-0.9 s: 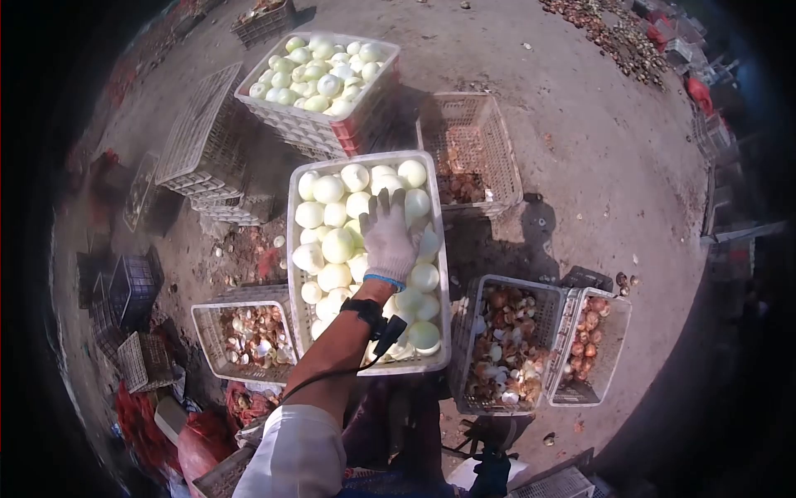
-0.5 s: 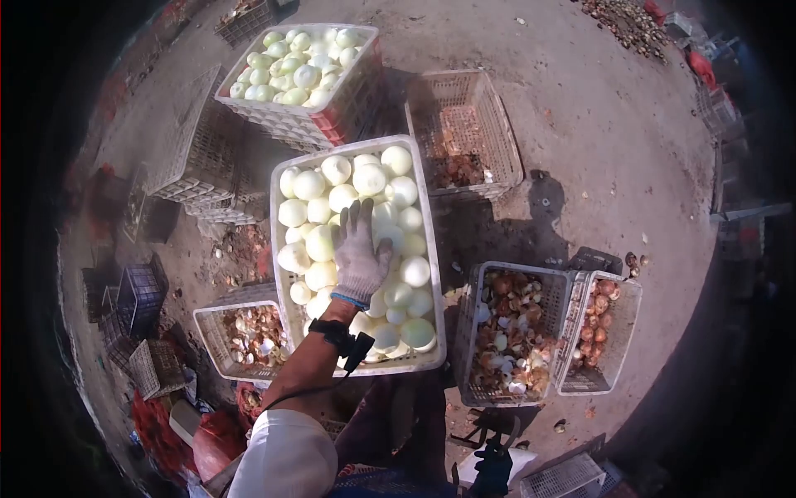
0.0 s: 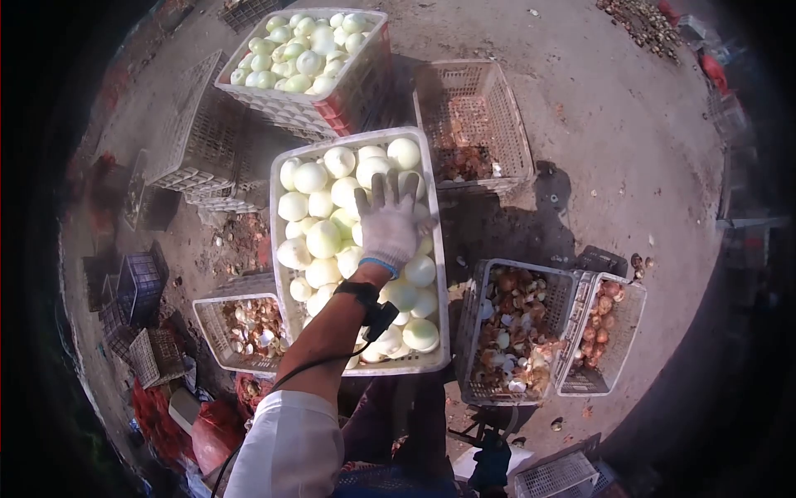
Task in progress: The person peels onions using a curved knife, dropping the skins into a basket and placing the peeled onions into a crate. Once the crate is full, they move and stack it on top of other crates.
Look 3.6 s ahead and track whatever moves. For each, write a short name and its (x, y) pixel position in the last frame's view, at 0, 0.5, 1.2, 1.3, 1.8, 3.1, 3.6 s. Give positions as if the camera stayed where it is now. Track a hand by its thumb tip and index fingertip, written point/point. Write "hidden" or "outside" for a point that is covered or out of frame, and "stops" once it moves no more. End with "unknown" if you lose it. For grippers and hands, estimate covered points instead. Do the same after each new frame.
curved knife: (510, 422) (511, 417) (508, 416) (510, 419) (498, 417) (513, 435) (516, 463)
left hand: (433, 222)/(410, 179) (426, 211)/(409, 178) (427, 285)/(414, 252) (421, 299)/(412, 268) (339, 328)/(314, 300) (395, 225)/(364, 181) (339, 332)/(318, 296)
right hand: (490, 435)/(487, 432) (490, 428)/(488, 424) (484, 433)/(480, 431) (485, 433)/(481, 430) (479, 432)/(477, 427) (498, 436)/(490, 435) (500, 476)/(492, 476)

